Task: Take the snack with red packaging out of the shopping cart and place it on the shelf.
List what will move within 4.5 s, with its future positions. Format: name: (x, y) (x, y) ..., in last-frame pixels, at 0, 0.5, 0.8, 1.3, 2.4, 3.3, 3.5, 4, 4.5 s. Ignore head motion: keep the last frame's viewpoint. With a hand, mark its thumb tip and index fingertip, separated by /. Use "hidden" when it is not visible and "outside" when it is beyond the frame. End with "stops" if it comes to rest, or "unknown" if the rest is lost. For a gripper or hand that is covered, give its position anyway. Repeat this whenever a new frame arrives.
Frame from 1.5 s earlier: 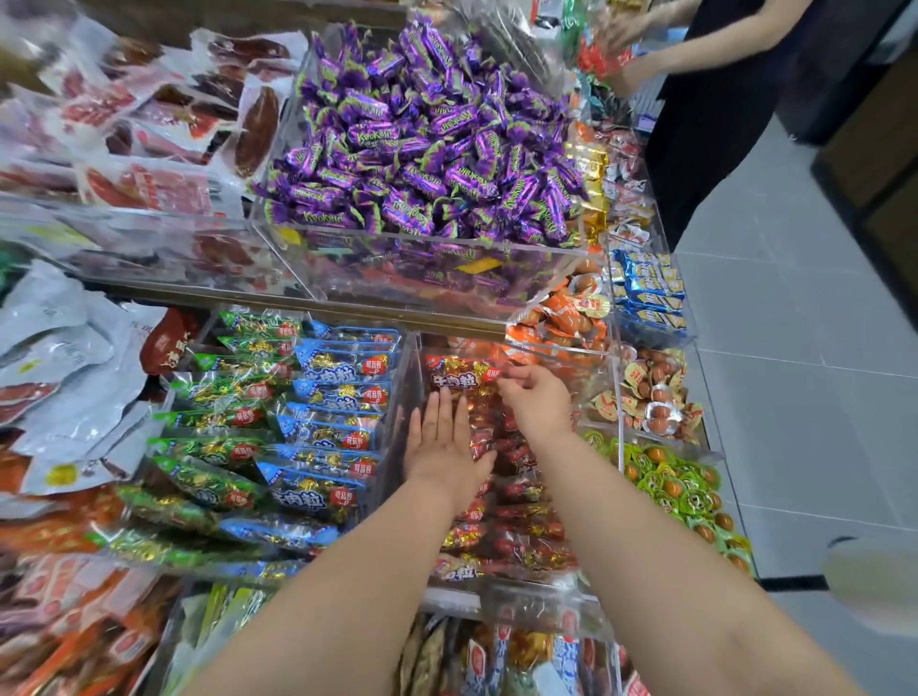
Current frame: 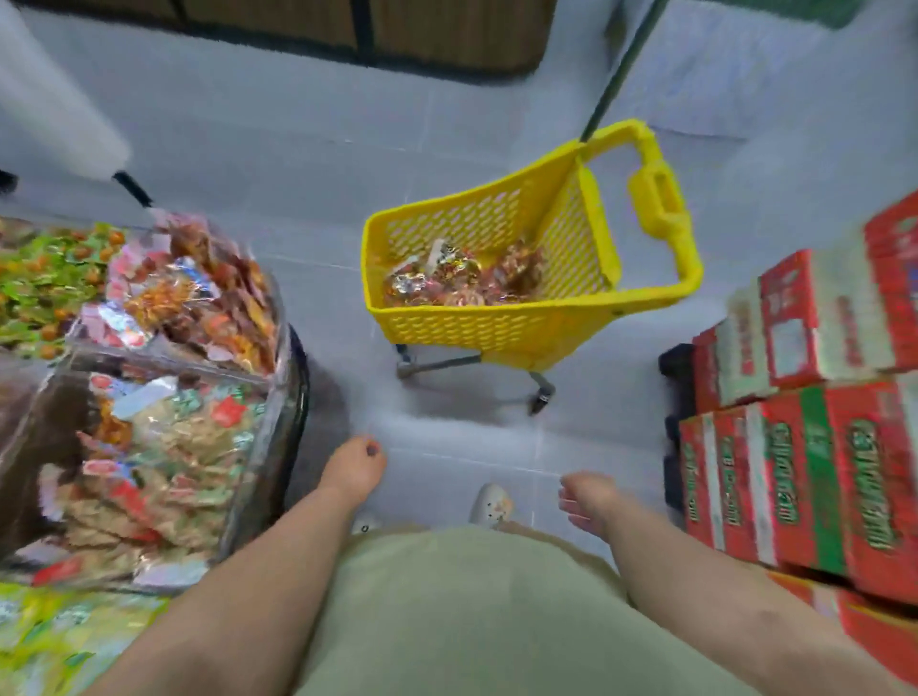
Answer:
red snack packet: hidden hidden (436, 308) (436, 308) (431, 308) (402, 307) (413, 305) (413, 303) (399, 294)
red snack packet: hidden hidden (463, 312) (463, 312) (471, 296) (452, 308) (466, 293) (428, 295) (415, 285)
left hand: (375, 453)/(375, 463) (458, 401)/(455, 414) (428, 306)/(428, 313) (402, 268)/(403, 271) (421, 300)/(427, 302) (402, 285)/(394, 282) (413, 284)/(408, 278) (430, 281)/(419, 280) (415, 268)/(409, 274)
right hand: (561, 486)/(560, 484) (590, 429)/(590, 425) (551, 325)/(551, 319) (489, 277)/(483, 282) (483, 287)/(479, 288) (462, 296)/(464, 303) (482, 281)/(479, 284) (470, 254)/(478, 257) (464, 262)/(482, 254)

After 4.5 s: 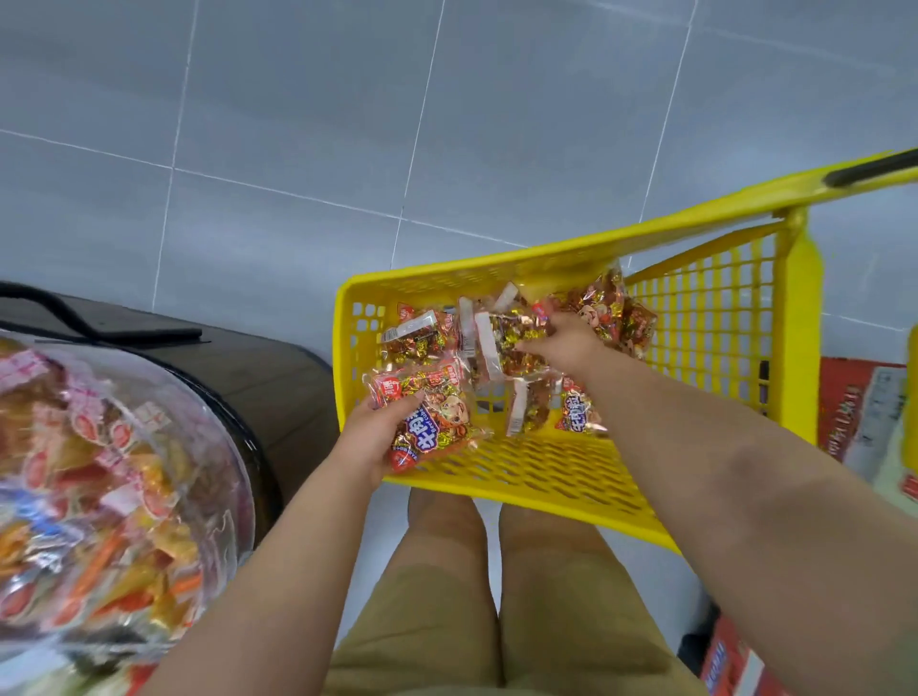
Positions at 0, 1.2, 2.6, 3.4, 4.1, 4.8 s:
red snack packet: (427, 412) outside outside outside outside outside
red snack packet: (552, 323) outside outside outside outside outside
left hand: (426, 394)/(418, 385) outside outside outside outside outside
right hand: (512, 343)/(543, 304) outside outside outside outside outside

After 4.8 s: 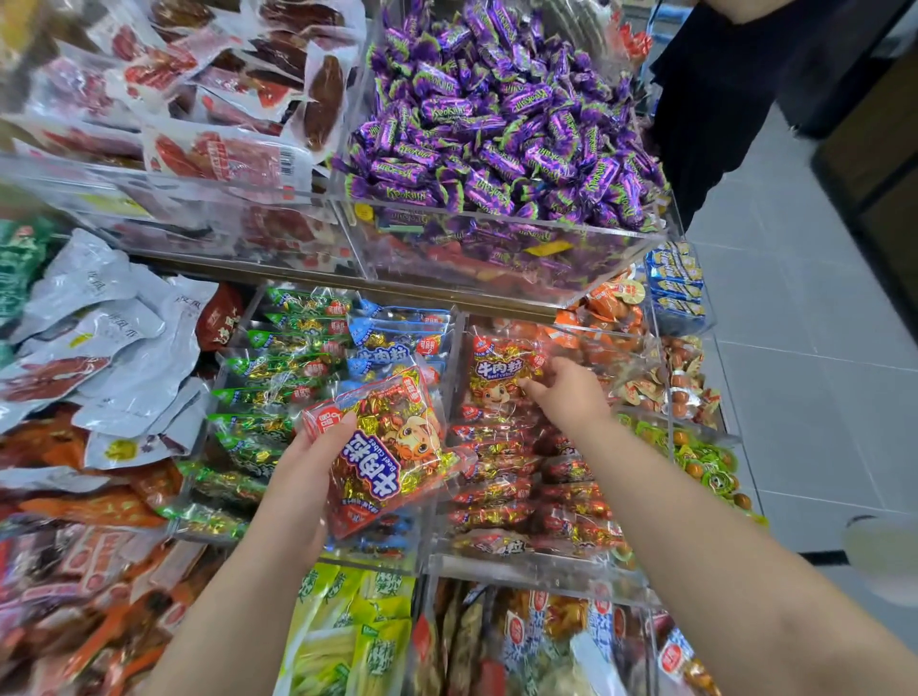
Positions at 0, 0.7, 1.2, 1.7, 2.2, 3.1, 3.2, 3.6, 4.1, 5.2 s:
red snack packet: hidden hidden hidden (384, 472) (366, 476) (371, 471) (384, 468) (478, 489) (527, 394) (516, 399)
red snack packet: (383, 448) (389, 449) (466, 507) (571, 406) (501, 383) (498, 403) (501, 404) (501, 404) hidden hidden
left hand: (352, 412)/(361, 410) (364, 406)/(366, 407) (467, 451)/(458, 445) (371, 422)/(380, 427) (348, 431)/(357, 433) (351, 426)/(361, 426) (361, 424)/(364, 415) (463, 444)/(474, 448) (526, 404)/(542, 381) (509, 383)/(496, 377)
right hand: (518, 379)/(542, 380) (485, 368)/(576, 341) (492, 490)/(511, 485) (583, 418)/(605, 387) (475, 404)/(558, 371) (502, 390)/(572, 353) (514, 397)/(561, 367) (496, 497)/(503, 458) (606, 498)/(606, 483) (524, 419)/(536, 401)

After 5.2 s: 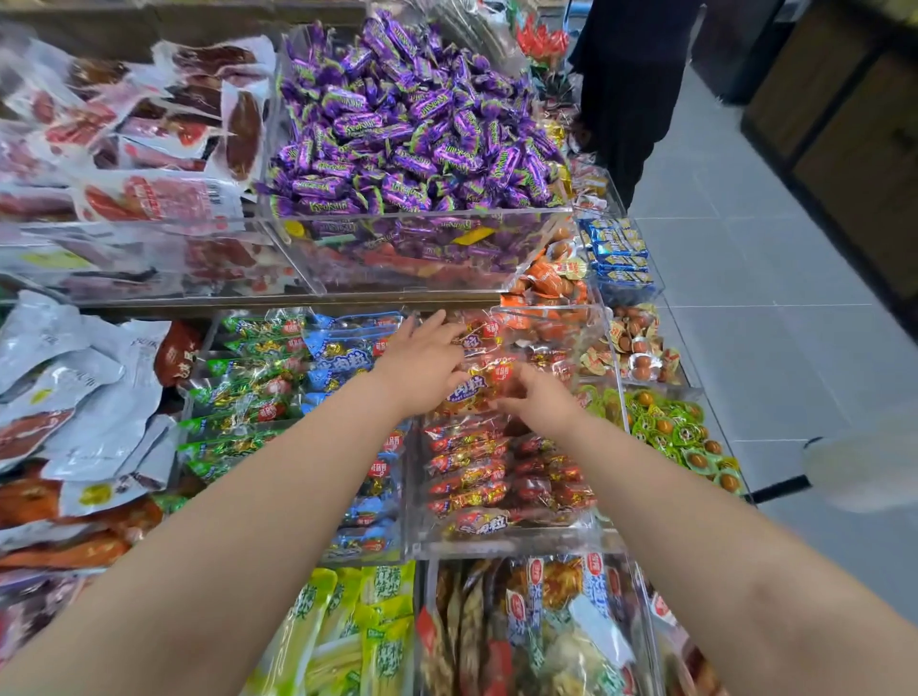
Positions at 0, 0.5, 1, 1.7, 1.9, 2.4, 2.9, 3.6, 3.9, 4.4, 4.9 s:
red snack packet: (476, 383) (483, 368) (489, 362) (475, 370) (475, 370) (475, 370) hidden hidden hidden hidden hidden
left hand: (466, 369)/(455, 366) (480, 375)/(480, 311) (489, 380)/(475, 304) (483, 372)/(471, 302) (481, 381)/(474, 321) outside outside outside outside outside outside
right hand: (488, 401)/(498, 384) (483, 401)/(508, 374) (502, 326)/(494, 328) (542, 381)/(535, 374) (565, 419)/(558, 408) outside outside outside outside outside outside

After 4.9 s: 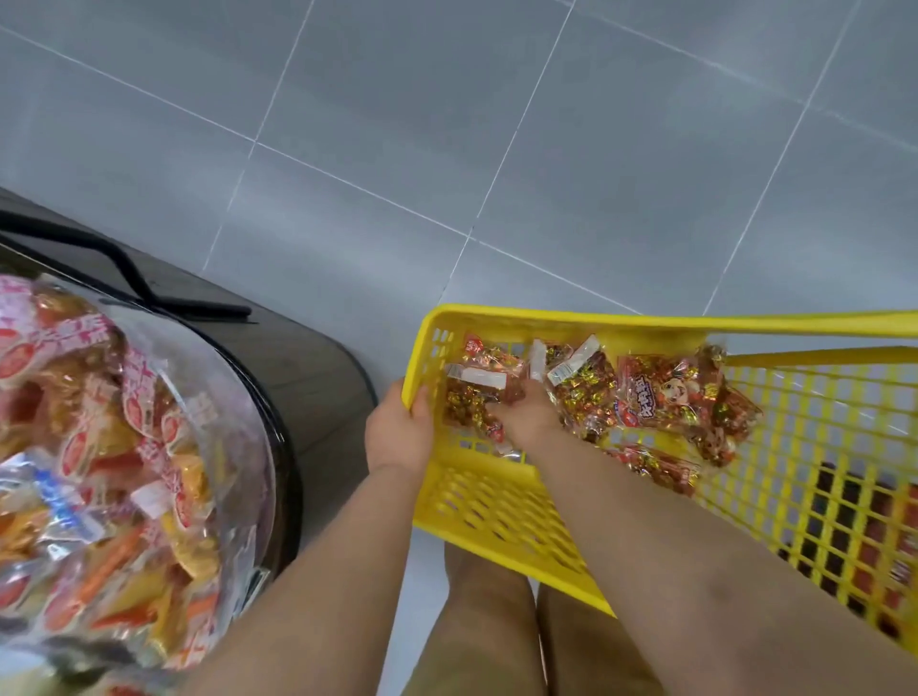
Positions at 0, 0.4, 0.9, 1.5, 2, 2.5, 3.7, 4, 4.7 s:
yellow shopping cart: (674, 452) (715, 477) stops
red snack packet: (478, 397) (560, 449) (506, 431) (506, 441) (538, 444) (516, 457) (571, 442) (559, 468) hidden
red snack packet: (582, 379) (582, 379) (579, 378) (592, 412) (554, 449) (531, 461) (598, 449) (588, 471) outside
red snack packet: (660, 392) (660, 392) (660, 392) (660, 392) (659, 385) (631, 390) (602, 472) (586, 492) outside
left hand: (418, 384)/(418, 389) (523, 415)/(491, 383) (504, 427)/(473, 411) (503, 427)/(492, 408) (563, 428)/(526, 404) (543, 438)/(498, 421) (597, 433)/(557, 416) (546, 452)/(551, 440) outside
right hand: (489, 401)/(507, 384) (582, 457)/(579, 454) (568, 386)/(604, 348) (612, 399)/(606, 400) (676, 384)/(721, 369) (638, 386)/(677, 362) (643, 474)/(649, 432) (634, 496)/(630, 454) outside

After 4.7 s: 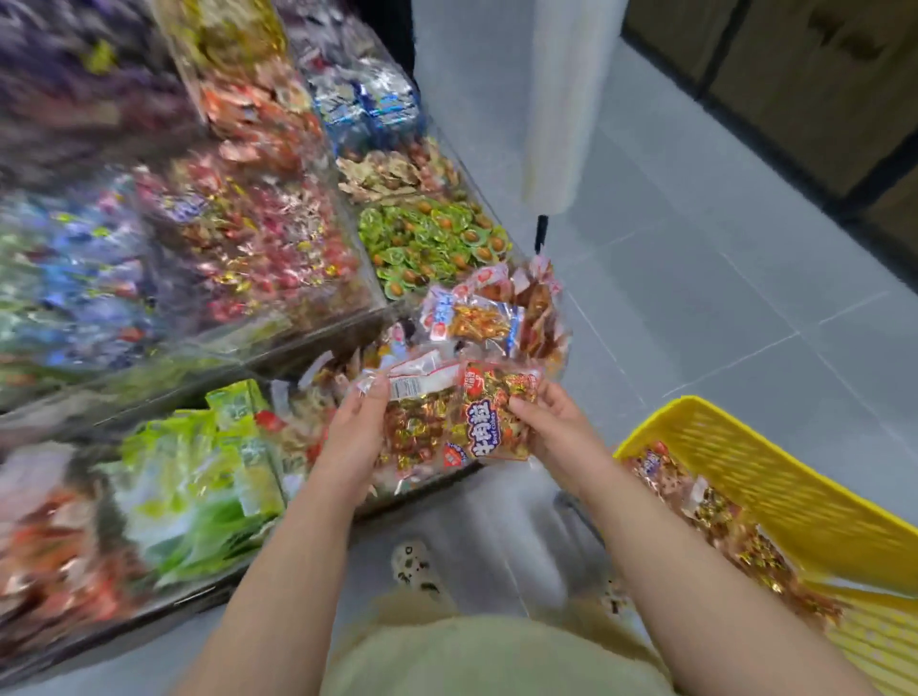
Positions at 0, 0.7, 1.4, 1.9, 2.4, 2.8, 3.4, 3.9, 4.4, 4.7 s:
red snack packet: (417, 420) (155, 378) (95, 301) (83, 315) (68, 291) (95, 292) (121, 279) (137, 285) (158, 273) (180, 256)
red snack packet: (492, 413) (192, 266) (125, 224) (107, 258) (151, 192) (167, 198) (189, 203) (173, 200) (168, 187) (168, 187)
left hand: (376, 365)/(367, 371) (53, 346)/(80, 357) outside outside/(7, 298) outside outside/(4, 276) (19, 224)/(45, 267) (36, 232)/(64, 275) (61, 216)/(81, 256) (88, 203)/(99, 250)
right hand: (500, 408)/(501, 385) (248, 254)/(252, 247) (181, 237)/(193, 240) (146, 247)/(160, 241) (172, 171)/(211, 168) (195, 191)/(215, 179) (215, 195)/(278, 176) (204, 199)/(223, 177) (210, 209)/(249, 178) (188, 210)/(205, 220)

